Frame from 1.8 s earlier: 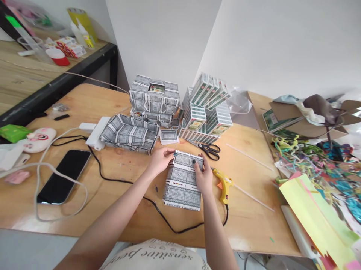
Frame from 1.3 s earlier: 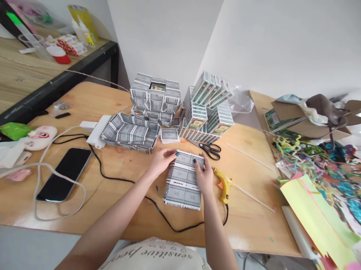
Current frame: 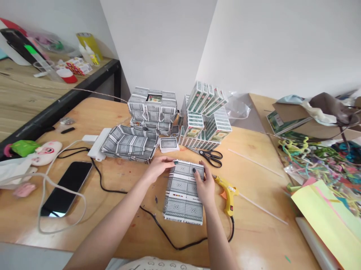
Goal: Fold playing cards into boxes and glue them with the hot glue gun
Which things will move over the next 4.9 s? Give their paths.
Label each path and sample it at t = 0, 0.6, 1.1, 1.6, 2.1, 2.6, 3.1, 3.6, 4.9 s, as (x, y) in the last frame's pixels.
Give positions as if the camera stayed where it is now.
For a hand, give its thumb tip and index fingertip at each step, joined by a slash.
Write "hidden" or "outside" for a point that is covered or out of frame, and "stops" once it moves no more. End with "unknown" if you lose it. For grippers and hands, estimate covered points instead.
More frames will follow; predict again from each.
folded playing-card box with grey pattern: (185, 191) (184, 193) (192, 184) (194, 186) (195, 186) (195, 186) (195, 186) (194, 186) (190, 190)
left hand: (178, 164)/(176, 161) (174, 167)/(168, 169) (178, 183)/(175, 155) (179, 180)/(180, 156) (180, 181)/(179, 156) (182, 178)/(179, 156) (181, 174)/(180, 155) (181, 173)/(179, 154) (177, 164)/(175, 150)
right hand: (197, 171)/(201, 162) (198, 171)/(202, 160) (213, 173)/(208, 153) (213, 165)/(209, 149) (212, 165)/(210, 148) (209, 165)/(209, 150) (210, 164)/(208, 150) (208, 163)/(208, 150) (205, 156)/(200, 156)

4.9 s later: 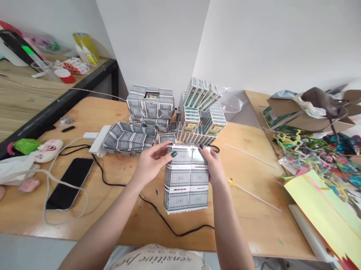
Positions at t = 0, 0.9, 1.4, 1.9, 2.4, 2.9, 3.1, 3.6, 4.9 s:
left hand: (174, 154)/(172, 142) (174, 155)/(173, 141) (173, 159)/(171, 146) (172, 159)/(172, 151) stops
right hand: (201, 147)/(196, 148) (200, 145)/(196, 150) (200, 148)/(197, 151) (200, 148)/(196, 152) (198, 148)/(194, 150) (198, 148)/(195, 150) (199, 147)/(195, 150) (199, 147)/(196, 151) (223, 185)/(224, 185)

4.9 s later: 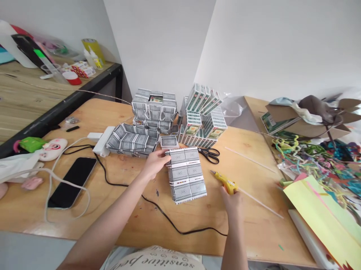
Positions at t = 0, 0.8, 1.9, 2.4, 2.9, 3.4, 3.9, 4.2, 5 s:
yellow hot glue gun: (227, 184) (195, 168) (180, 172) (182, 173) (183, 173) (185, 173) (186, 174) (187, 171) (191, 165)
left hand: (170, 159)/(174, 151) (175, 157)/(179, 153) (175, 158)/(178, 156) (173, 157)/(175, 155) (173, 156)/(174, 155) (174, 157)/(176, 156) (174, 157)/(179, 156) stops
right hand: (223, 187)/(224, 188) (195, 171)/(202, 167) (193, 167)/(189, 163) (194, 168)/(190, 164) (196, 169)/(192, 167) (198, 168)/(193, 166) (197, 169)/(194, 166) (198, 166)/(194, 161) (198, 160)/(199, 156)

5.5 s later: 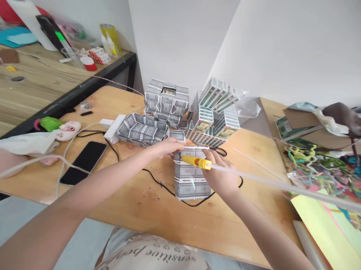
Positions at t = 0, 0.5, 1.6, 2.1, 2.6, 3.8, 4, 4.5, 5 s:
yellow hot glue gun: (198, 162) (197, 161) (198, 160) (196, 160) (197, 159) (212, 147) (205, 145) (199, 144) (201, 142)
left hand: (185, 152)/(188, 151) (186, 153)/(190, 152) (187, 153)/(190, 151) (186, 153)/(189, 151) (183, 153)/(187, 151) (181, 153)/(181, 142) (180, 153)/(181, 142) (181, 152)/(184, 143) (184, 151)/(184, 144)
right hand: (207, 160)/(203, 153) (205, 158)/(203, 154) (205, 155)/(204, 149) (207, 157)/(202, 150) (208, 158)/(203, 153) (214, 154)/(215, 151) (209, 151)/(211, 147) (209, 149)/(207, 146) (208, 149)/(208, 146)

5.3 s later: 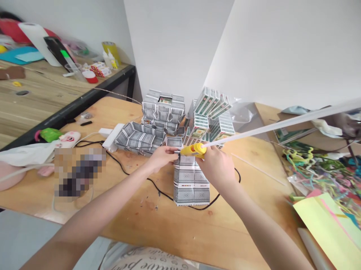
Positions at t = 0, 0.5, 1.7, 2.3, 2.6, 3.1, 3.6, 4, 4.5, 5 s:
yellow hot glue gun: (195, 151) (192, 150) (210, 169) (195, 167) (193, 168) (193, 168) (193, 168) (191, 173) (192, 175) (197, 174)
left hand: (180, 158)/(181, 151) (179, 160)/(182, 152) (175, 160)/(175, 151) (177, 161)/(178, 151) (177, 161)/(178, 150) (178, 161)/(178, 150) (176, 154)/(176, 154) (177, 154)/(173, 156) (178, 155)/(175, 155) (177, 158)/(175, 154)
right hand: (202, 155)/(202, 151) (201, 152)/(199, 149) (199, 171)/(197, 176) (188, 169)/(188, 177) (186, 170)/(185, 176) (186, 170)/(184, 178) (186, 170)/(183, 177) (183, 174)/(182, 183) (185, 176)/(183, 188) (187, 176)/(182, 182)

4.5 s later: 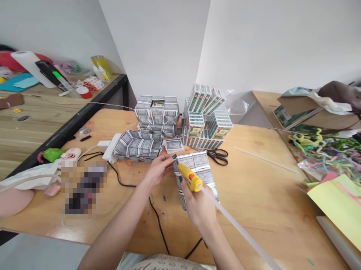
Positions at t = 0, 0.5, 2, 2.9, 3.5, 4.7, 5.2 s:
folded playing-card box with grey pattern: (196, 180) (195, 180) (191, 183) (190, 184) (187, 185) (186, 189) (184, 190)
yellow hot glue gun: (191, 177) (195, 176) (228, 185) stops
left hand: (177, 158)/(174, 157) (176, 161)/(175, 157) (173, 165)/(170, 160) (176, 169)/(171, 162) (176, 163)/(171, 158) (179, 162)/(172, 158) (180, 160)/(174, 156)
right hand: (185, 179)/(185, 191) (188, 178)/(183, 185) (228, 180)/(234, 194) (201, 163)/(200, 153) (197, 159)/(197, 154) (178, 167)/(189, 155) unknown

